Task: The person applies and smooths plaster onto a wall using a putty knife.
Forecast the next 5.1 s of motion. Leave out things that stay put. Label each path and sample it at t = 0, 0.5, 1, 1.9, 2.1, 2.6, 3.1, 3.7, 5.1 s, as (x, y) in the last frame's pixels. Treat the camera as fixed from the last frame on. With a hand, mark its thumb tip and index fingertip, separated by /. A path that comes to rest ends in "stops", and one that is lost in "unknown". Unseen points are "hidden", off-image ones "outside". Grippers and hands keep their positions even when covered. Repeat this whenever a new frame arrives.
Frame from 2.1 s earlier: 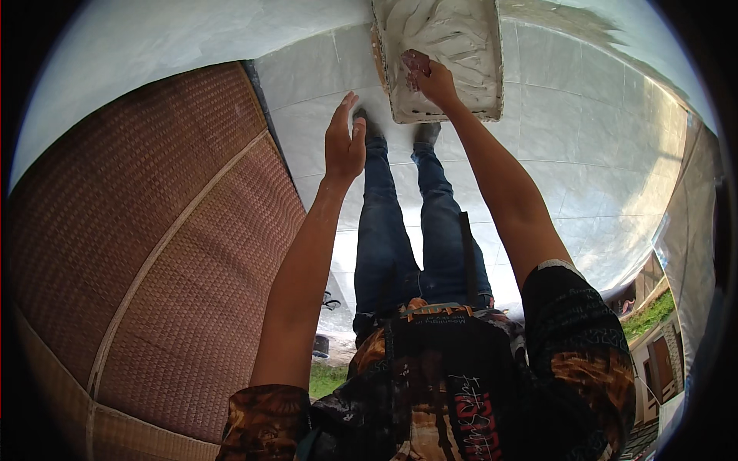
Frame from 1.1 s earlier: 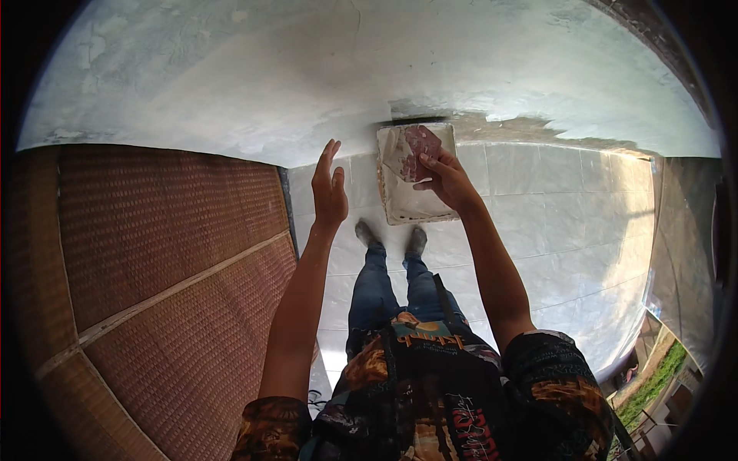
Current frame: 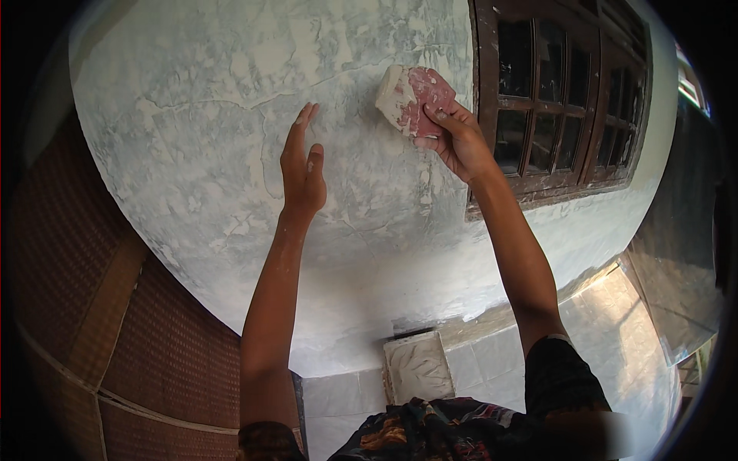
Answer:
red plastic putty scraper: (414, 101) outside outside outside outside outside outside outside outside
left hand: (317, 138)/(310, 104) (288, 35)/(281, 6) outside outside outside outside outside outside outside
right hand: (430, 108)/(416, 100) outside/(388, 0) outside outside outside outside outside outside outside

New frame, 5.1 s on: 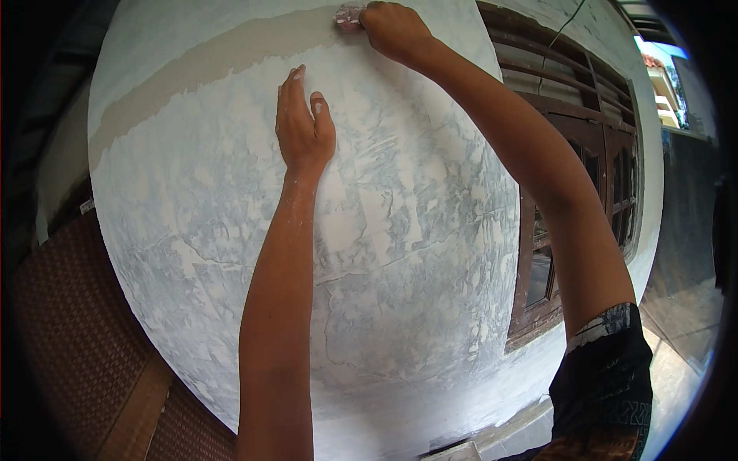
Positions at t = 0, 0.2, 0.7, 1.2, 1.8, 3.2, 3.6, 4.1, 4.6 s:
red plastic putty scraper: (351, 18) (336, 72) (340, 69) (327, 50) (345, 15) (361, 19) (354, 13) (347, 19) (340, 36)
right hand: (373, 33)/(372, 32) (361, 76)/(360, 75) (367, 73)/(363, 72) (356, 61)/(354, 61) (364, 32)/(360, 31) (375, 33)/(375, 33) (362, 30)/(364, 30) (368, 34)/(367, 34) (359, 54)/(356, 52)

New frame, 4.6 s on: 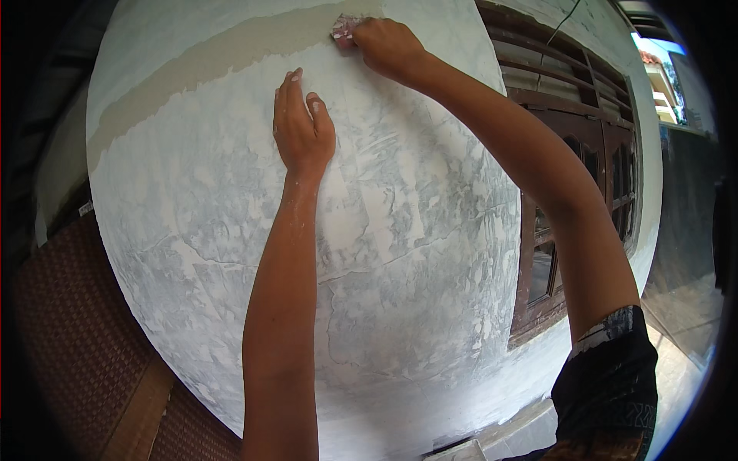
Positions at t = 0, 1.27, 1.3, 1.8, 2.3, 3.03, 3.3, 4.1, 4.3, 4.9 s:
red plastic putty scraper: (346, 31) (362, 18) (360, 23) (350, 36) (339, 58) (365, 11) (354, 68) (363, 18) (344, 65) (350, 7)
right hand: (365, 49)/(362, 48) (383, 33)/(379, 33) (381, 40)/(377, 39) (371, 50)/(366, 48) (367, 67)/(359, 63) (389, 27)/(386, 24) (386, 66)/(372, 63) (383, 35)/(374, 30) (379, 70)/(368, 65) (376, 28)/(365, 23)

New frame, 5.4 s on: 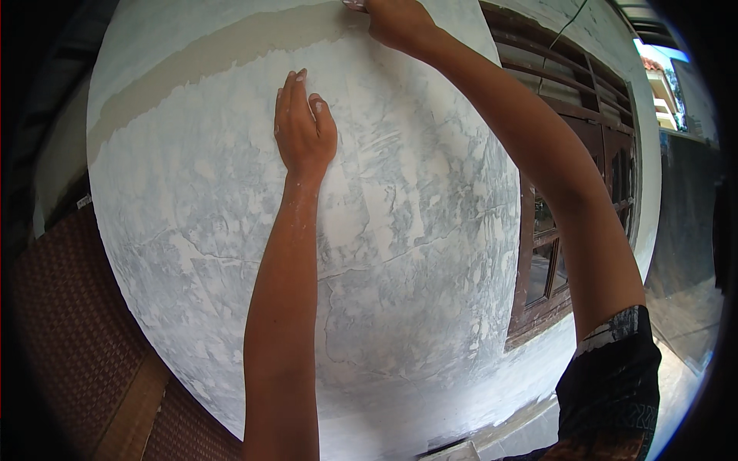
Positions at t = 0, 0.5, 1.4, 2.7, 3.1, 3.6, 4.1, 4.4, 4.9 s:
red plastic putty scraper: (356, 5) (339, 15) (359, 10) (364, 13) (357, 20) (364, 6) (401, 126) (447, 225) (470, 359)
left hand: (308, 100)/(299, 74) (306, 103)/(299, 76) (307, 103)/(299, 77) (304, 106)/(297, 79) (300, 108)/(292, 81) (305, 107)/(297, 80) (292, 143)/(287, 115) (303, 257)/(300, 225) (361, 404)/(357, 380)
right hand: (369, 24)/(366, 21) (349, 30)/(351, 26) (380, 29)/(368, 24) (387, 35)/(379, 29) (384, 40)/(371, 33) (387, 26)/(377, 22) (411, 142)/(408, 142) (453, 237)/(447, 234) (476, 366)/(469, 363)

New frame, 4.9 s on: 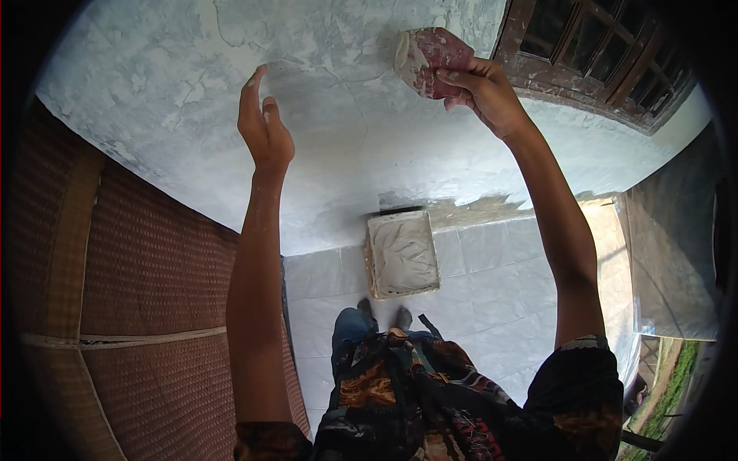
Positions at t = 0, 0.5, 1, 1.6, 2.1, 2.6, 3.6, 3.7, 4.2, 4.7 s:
red plastic putty scraper: (434, 62) (424, 188) (395, 220) (367, 235) (353, 252) (351, 272) (400, 279) (402, 280) (395, 281) (391, 279)
left hand: (269, 101)/(267, 67) (334, 190)/(336, 171) (328, 222)/(330, 209) (328, 243)/(332, 233) (335, 238)/(339, 228) (338, 239)/(341, 230) unknown
right hand: (440, 74)/(432, 71) (425, 194)/(422, 194) (393, 228)/(394, 224) (368, 244)/(368, 244) (356, 258)/(355, 258) (352, 276)/(350, 276) (400, 281)/(403, 281) (402, 281)/(405, 281) (398, 283)/(400, 282) (391, 281)/(393, 278)

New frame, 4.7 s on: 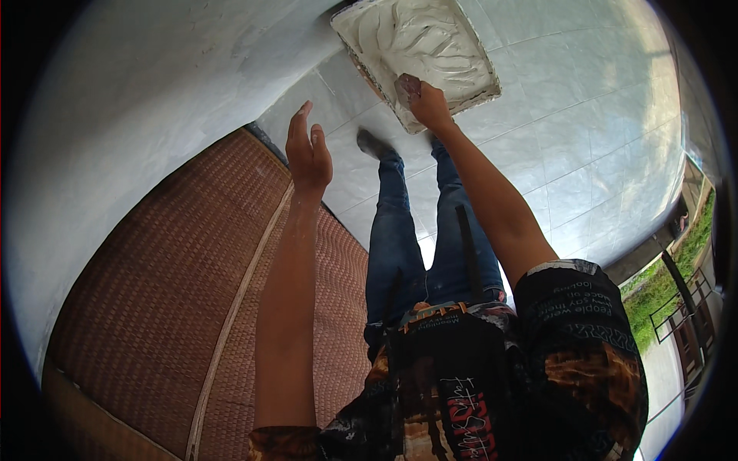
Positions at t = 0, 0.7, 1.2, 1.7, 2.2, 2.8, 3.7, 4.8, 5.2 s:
red plastic putty scraper: (408, 89) (408, 106) outside hidden hidden hidden hidden hidden hidden
right hand: (411, 93)/(410, 85) (416, 101)/(407, 99) outside unknown

